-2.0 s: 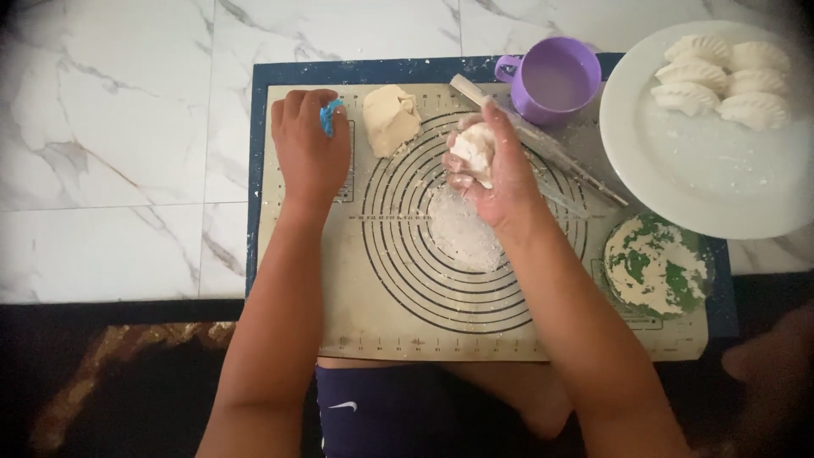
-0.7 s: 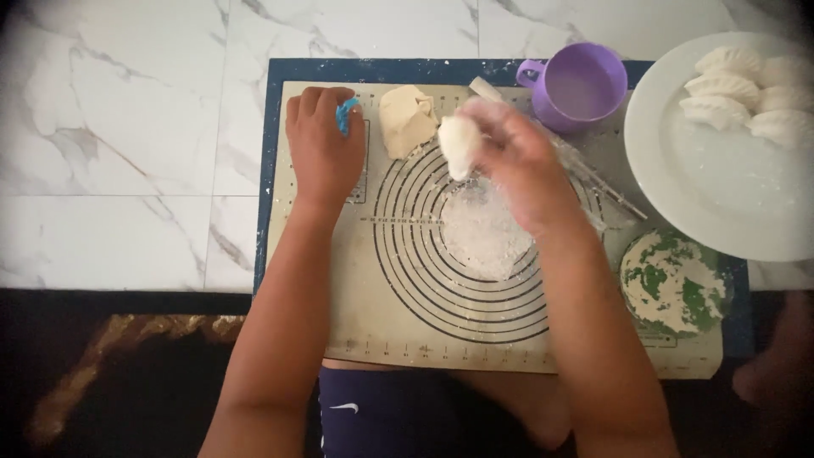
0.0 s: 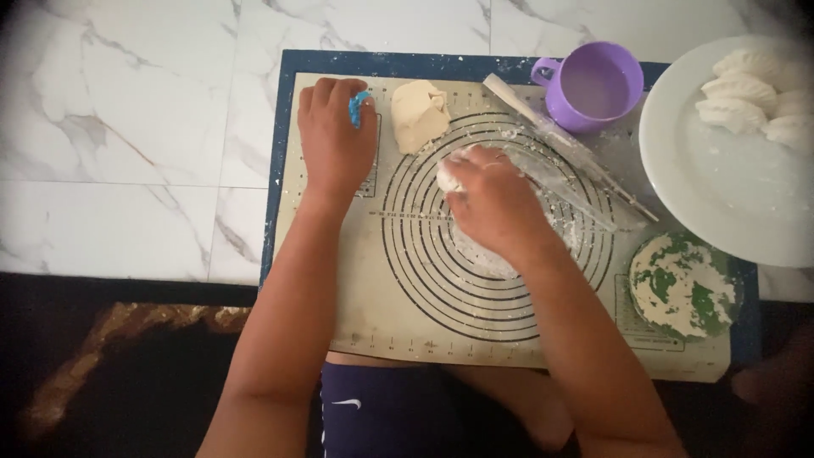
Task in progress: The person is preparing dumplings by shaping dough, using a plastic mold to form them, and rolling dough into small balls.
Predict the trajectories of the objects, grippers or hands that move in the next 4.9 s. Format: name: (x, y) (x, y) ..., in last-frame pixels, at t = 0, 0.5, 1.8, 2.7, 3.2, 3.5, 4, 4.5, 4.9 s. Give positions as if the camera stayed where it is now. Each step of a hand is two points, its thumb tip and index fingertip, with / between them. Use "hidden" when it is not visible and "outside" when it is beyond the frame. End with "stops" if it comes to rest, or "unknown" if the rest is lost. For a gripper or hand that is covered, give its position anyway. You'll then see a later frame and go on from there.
small white dough ball: (453, 174) (474, 143) (505, 148) (518, 166) (490, 153) (497, 160) (501, 168) (498, 170) (478, 148)
right hand: (457, 196)/(444, 162) (472, 163)/(479, 128) (534, 102)/(502, 112) (517, 130)/(519, 140) (512, 108)/(485, 118) (499, 115)/(493, 127) (497, 127)/(489, 140) (493, 142)/(490, 127) (497, 124)/(483, 121)

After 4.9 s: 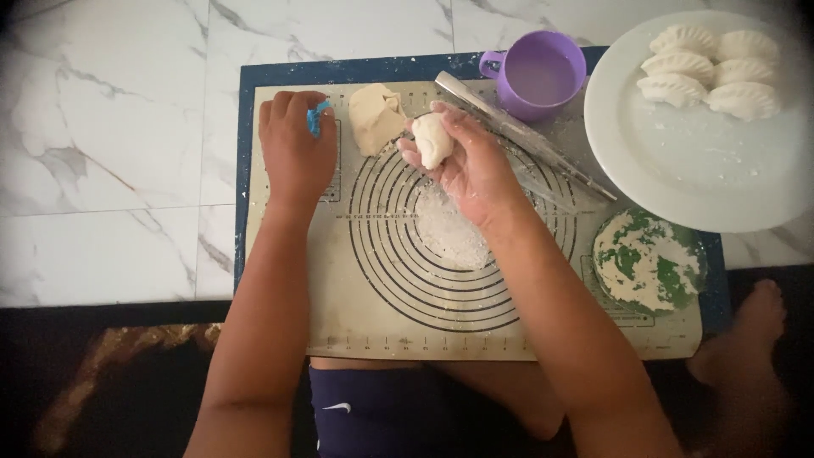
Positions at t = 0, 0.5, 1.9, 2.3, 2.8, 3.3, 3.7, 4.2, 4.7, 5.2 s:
small white dough ball: (432, 140) (465, 156) (442, 195) (417, 189) (557, 49) (545, 64) outside (561, 17) (472, 129) (463, 145)
right hand: (446, 115)/(434, 113) (475, 100)/(462, 127) (447, 207)/(433, 180) (420, 207)/(407, 178) (557, 69)/(562, 16) (540, 85)/(545, 38) outside outside (480, 62)/(477, 95) (460, 94)/(462, 119)

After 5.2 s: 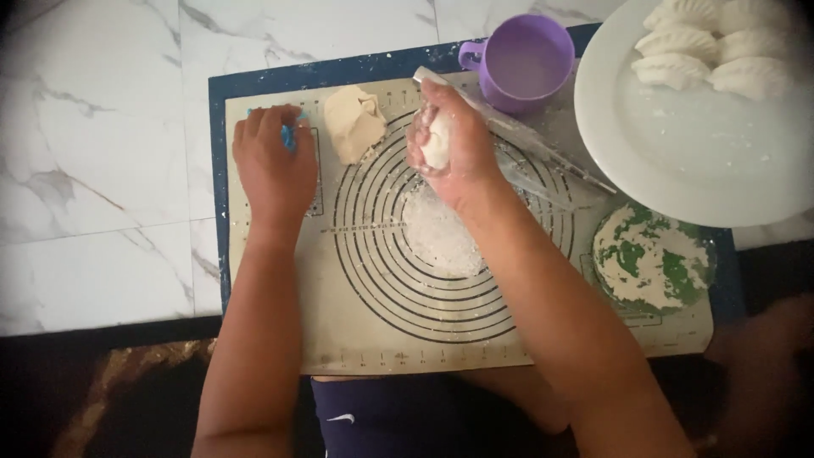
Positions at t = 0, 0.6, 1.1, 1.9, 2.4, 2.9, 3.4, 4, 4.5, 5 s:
small white dough ball: (438, 141) (440, 139) (428, 148) (440, 149) (441, 144) (416, 128) (440, 143) (421, 110) (441, 130) (460, 136)
right hand: (428, 87)/(434, 113) (450, 76)/(435, 112) (414, 106)/(414, 120) (426, 101)/(430, 118) (468, 76)/(418, 104) (421, 90)/(408, 89) (433, 99)/(429, 116) (439, 86)/(414, 78) (434, 105)/(430, 96) (455, 89)/(455, 99)

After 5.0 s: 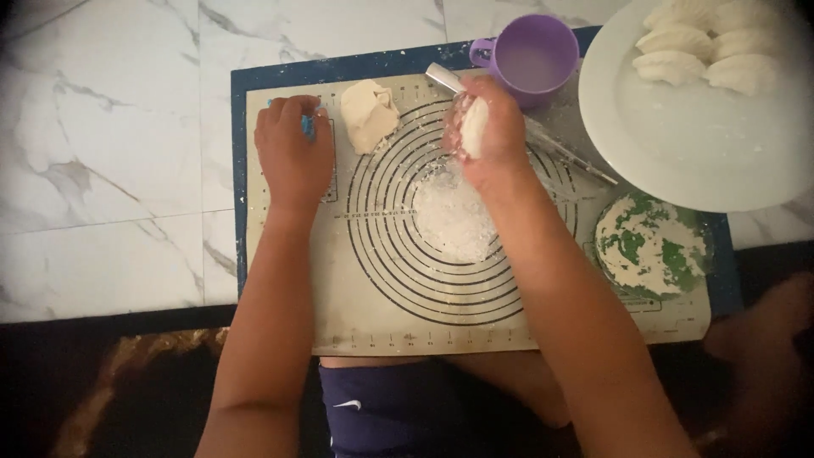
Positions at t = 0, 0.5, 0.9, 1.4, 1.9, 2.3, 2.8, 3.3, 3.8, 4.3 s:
small white dough ball: (474, 127) (467, 104) (491, 119) (464, 111) (478, 118) (478, 117) (470, 124) (450, 113) (458, 136) (455, 103)
right hand: (470, 83)/(471, 92) (481, 63)/(453, 70) (490, 84)/(489, 90) (500, 69)/(457, 75) (480, 85)/(476, 86) (486, 83)/(474, 75) (482, 64)/(454, 68) (463, 76)/(442, 74) (456, 87)/(453, 111) (471, 73)/(453, 62)

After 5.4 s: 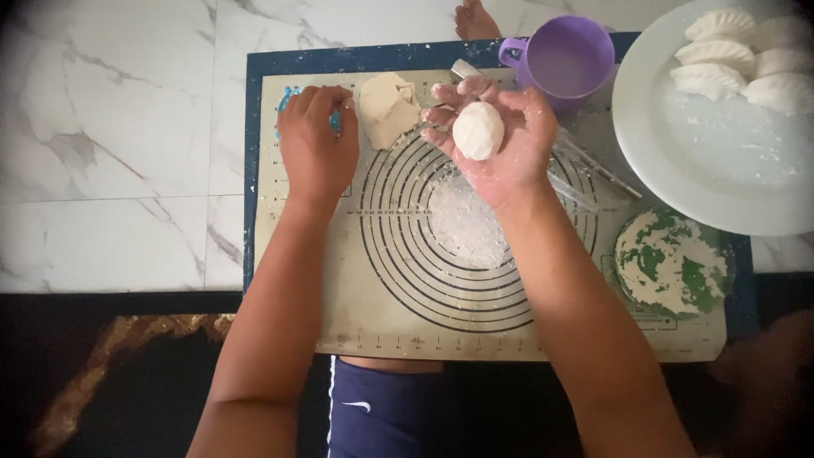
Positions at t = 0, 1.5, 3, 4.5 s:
small white dough ball: (478, 130) (468, 134) (481, 137) (415, 152)
right hand: (512, 94)/(474, 91) (459, 154)/(455, 112) (473, 143)/(472, 114) (410, 174)/(407, 127)

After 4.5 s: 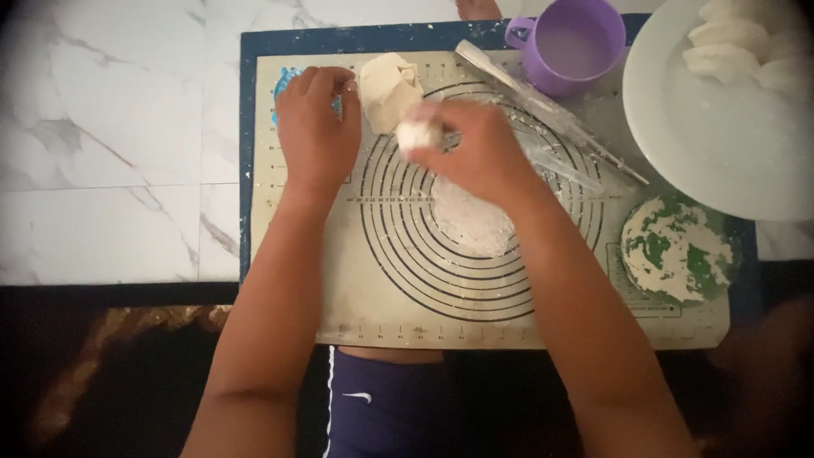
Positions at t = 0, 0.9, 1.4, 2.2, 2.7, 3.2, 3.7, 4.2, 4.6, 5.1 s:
small white dough ball: (418, 137) (512, 125) (469, 87) (501, 122) (492, 107) (501, 115) (500, 120) (428, 123) (330, 104) (318, 132)
left hand: (348, 88)/(352, 80) (349, 89)/(350, 81) (349, 94)/(352, 84) (349, 92)/(351, 84) (350, 94)/(352, 86) (347, 99)/(350, 87) (351, 98)/(355, 85) (457, 147)/(437, 77) (337, 94)/(332, 79) (309, 92)/(307, 98)
right hand: (413, 161)/(410, 111) (519, 54)/(519, 95) (503, 60)/(472, 37) (503, 65)/(505, 89) (496, 74)/(481, 64) (515, 56)/(506, 91) (505, 62)/(502, 68) (493, 56)/(433, 47) (524, 49)/(447, 27) (519, 51)/(441, 46)

